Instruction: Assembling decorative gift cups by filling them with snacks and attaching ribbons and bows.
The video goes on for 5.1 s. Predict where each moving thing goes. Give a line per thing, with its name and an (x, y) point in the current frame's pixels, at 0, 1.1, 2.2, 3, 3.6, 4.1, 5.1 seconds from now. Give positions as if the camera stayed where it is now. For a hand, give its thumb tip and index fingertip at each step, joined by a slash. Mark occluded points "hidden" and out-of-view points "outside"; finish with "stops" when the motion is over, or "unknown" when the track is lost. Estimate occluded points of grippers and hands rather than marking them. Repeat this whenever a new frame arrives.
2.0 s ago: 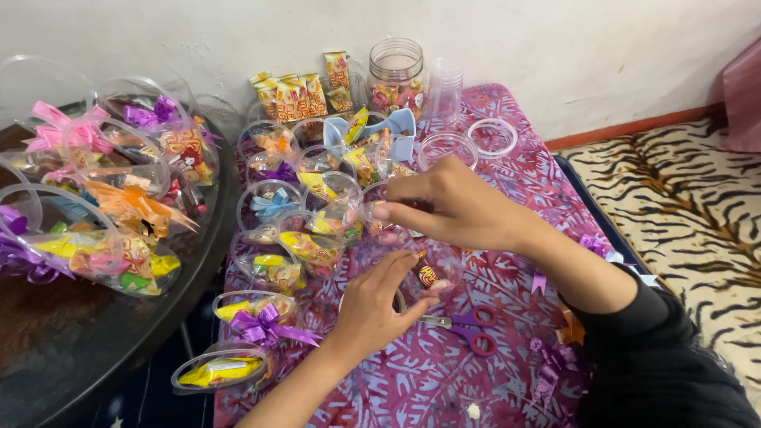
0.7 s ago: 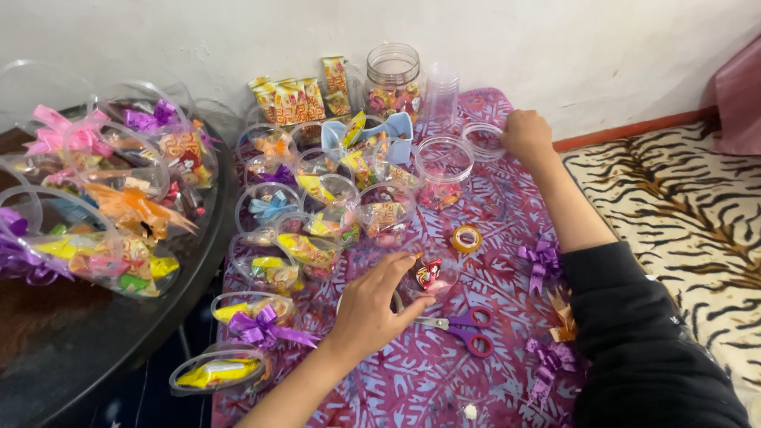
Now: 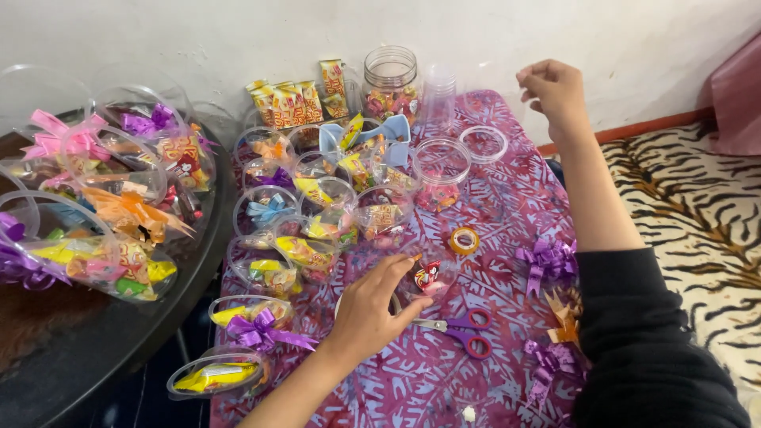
clear plastic cup with snacks: (428, 278) (423, 277) (423, 276) (417, 277) (415, 280) stops
clear plastic ring handle: (497, 83) (421, 244) (424, 263) (417, 265) stops
left hand: (427, 301)/(410, 261) (421, 302)/(411, 259) (411, 288)/(384, 274) (418, 289)/(414, 248) (422, 290)/(411, 252) (422, 287)/(415, 255) (421, 290)/(415, 257)
right hand: (521, 76)/(522, 77) (458, 255)/(443, 233) (460, 268)/(447, 237) (459, 267)/(444, 249) (458, 249)/(453, 246) (448, 267)/(452, 266) (457, 262)/(453, 248)

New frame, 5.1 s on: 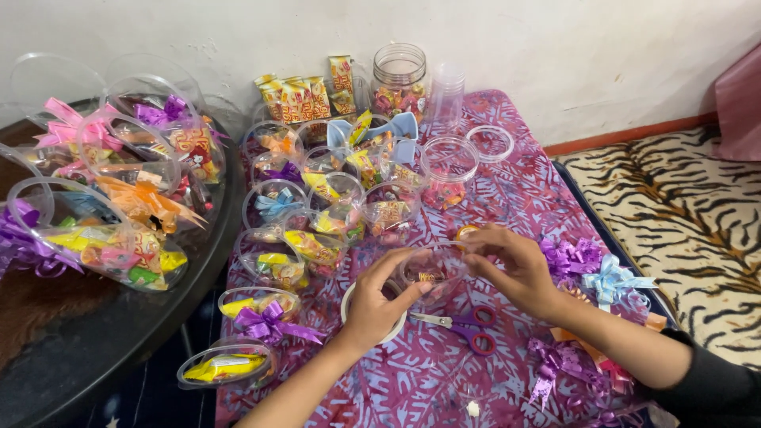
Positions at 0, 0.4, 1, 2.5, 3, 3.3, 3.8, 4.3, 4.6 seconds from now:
clear plastic cup with snacks: (422, 279) (418, 279) (396, 229) (397, 240) stops
clear plastic ring handle: (428, 263) (430, 260) (396, 223) (398, 233) stops
small yellow tape roll: (468, 234) (468, 235) (467, 237) (447, 271) (451, 269) (459, 271) (467, 268) (434, 297) (446, 286)
left hand: (430, 285)/(425, 252) (431, 283)/(425, 269) (406, 260)/(371, 217) (440, 306)/(434, 289) (430, 295)/(424, 287) (427, 294)/(421, 295) (422, 284)/(417, 288) (427, 292)/(422, 291) (428, 294)/(423, 293)
right hand: (467, 258)/(463, 243) (459, 268)/(451, 248) (476, 240)/(472, 228) (461, 292)/(449, 291) (457, 290)/(448, 289) (461, 291)/(452, 258) (470, 255)/(470, 254) (449, 309)/(437, 292) (453, 301)/(448, 288)

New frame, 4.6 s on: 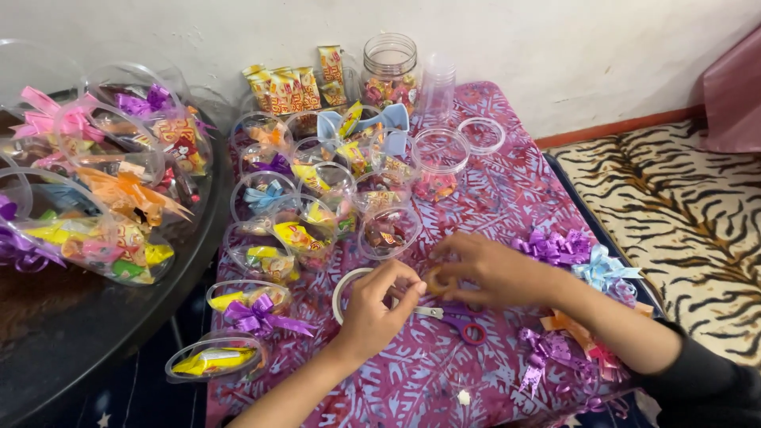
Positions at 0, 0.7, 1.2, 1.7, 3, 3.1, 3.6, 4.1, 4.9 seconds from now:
small yellow tape roll: (439, 281) (467, 241) stops
purple-handled scissors: (452, 316) (452, 316) (449, 316) (470, 312) (462, 290) (461, 291) (459, 298) stops
left hand: (421, 288)/(416, 287) (417, 286)/(418, 283) (419, 286)/(420, 277) (415, 282)/(421, 273) (414, 281)/(422, 273) (415, 281)/(421, 272) (425, 293)/(426, 290) (427, 306)/(427, 297) (401, 274)/(378, 228)
right hand: (446, 295)/(441, 282) (463, 239)/(473, 239) (471, 334)/(447, 301) (491, 336)/(474, 315) (468, 300)/(452, 299) (469, 303)/(454, 299) (484, 311)/(466, 296) (460, 281)/(436, 280) (465, 246)/(457, 228)

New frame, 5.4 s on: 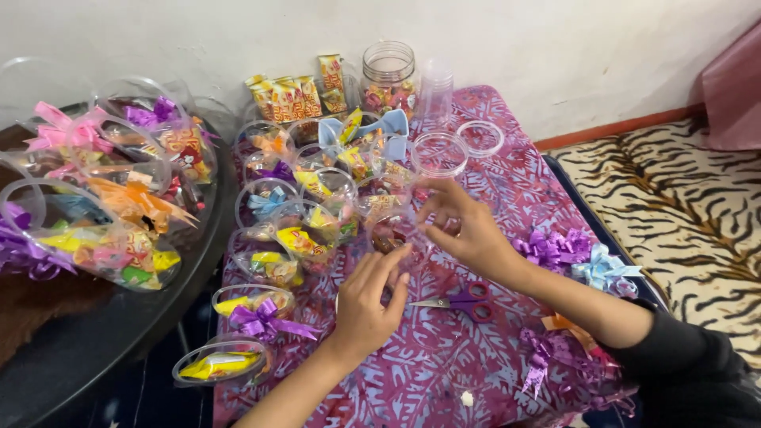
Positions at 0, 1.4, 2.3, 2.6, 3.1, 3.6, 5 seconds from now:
clear plastic cup with snacks: (391, 237) (392, 242) stops
clear plastic ring handle: (396, 222) (405, 217) (402, 235) stops
left hand: (407, 271)/(412, 246) (396, 257)/(391, 241) (396, 248)/(389, 253) (392, 247)/(387, 257) (391, 246)/(381, 259) (390, 252)/(372, 227) (389, 250)/(383, 258)
right hand: (421, 228)/(418, 181) (437, 208)/(439, 179) (428, 229)/(425, 202) (426, 231)/(422, 203) (415, 249)/(410, 202) (417, 246)/(412, 219) (419, 238)/(420, 208)

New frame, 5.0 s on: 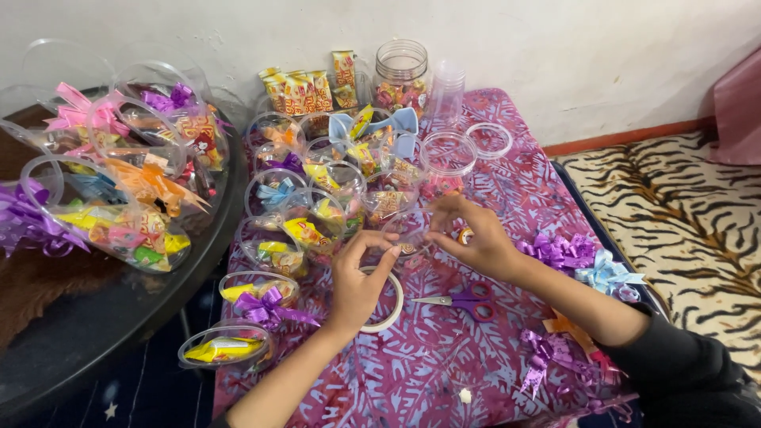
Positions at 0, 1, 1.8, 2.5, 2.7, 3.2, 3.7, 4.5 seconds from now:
clear plastic cup with snacks: (402, 243) (402, 241) (407, 247) (398, 249) (401, 250) (402, 252) (394, 249) (386, 250)
clear plastic ring handle: (408, 228) (408, 224) (413, 238) (403, 241) (403, 243) (406, 248) (401, 246) (392, 251)
left hand: (397, 244)/(392, 253) (394, 244)/(380, 249) (398, 249)/(385, 261) (396, 249)/(381, 225) (396, 253)/(404, 232) (389, 242)/(409, 232) (383, 237)/(402, 240) (371, 233)/(388, 240)
right hand: (428, 235)/(429, 204) (430, 242)/(430, 197) (432, 241)/(432, 218) (424, 235)/(430, 217) (430, 234)/(435, 194) (428, 251)/(425, 208) (423, 252)/(418, 215) (432, 250)/(417, 223)

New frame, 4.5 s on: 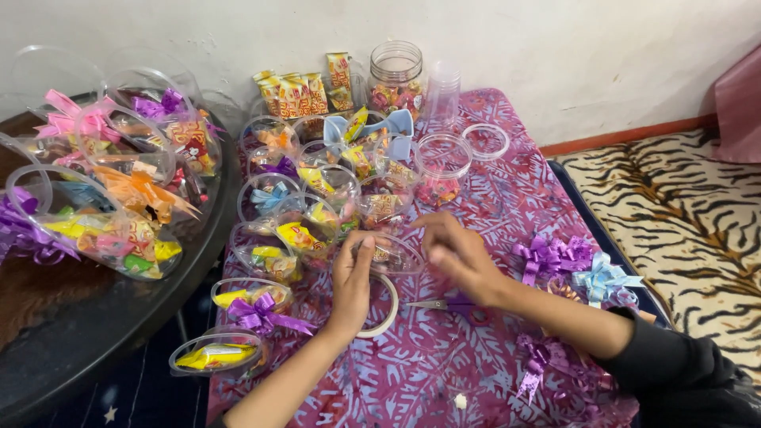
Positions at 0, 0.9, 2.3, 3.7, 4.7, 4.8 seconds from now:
clear plastic cup with snacks: (384, 253) (393, 263) (395, 260) (376, 239) stops
clear plastic ring handle: (390, 254) (411, 273) (407, 273) (375, 231) stops
left hand: (368, 237)/(386, 243) (392, 247)/(403, 261) (387, 250)/(403, 257) (426, 293)/(438, 268) (429, 295)/(443, 278) (428, 294)/(441, 276)
right hand: (430, 254)/(415, 227) (416, 273)/(426, 262) (424, 237)/(408, 245) (429, 243)/(411, 200) (534, 254)/(539, 251) (527, 239)/(530, 226)

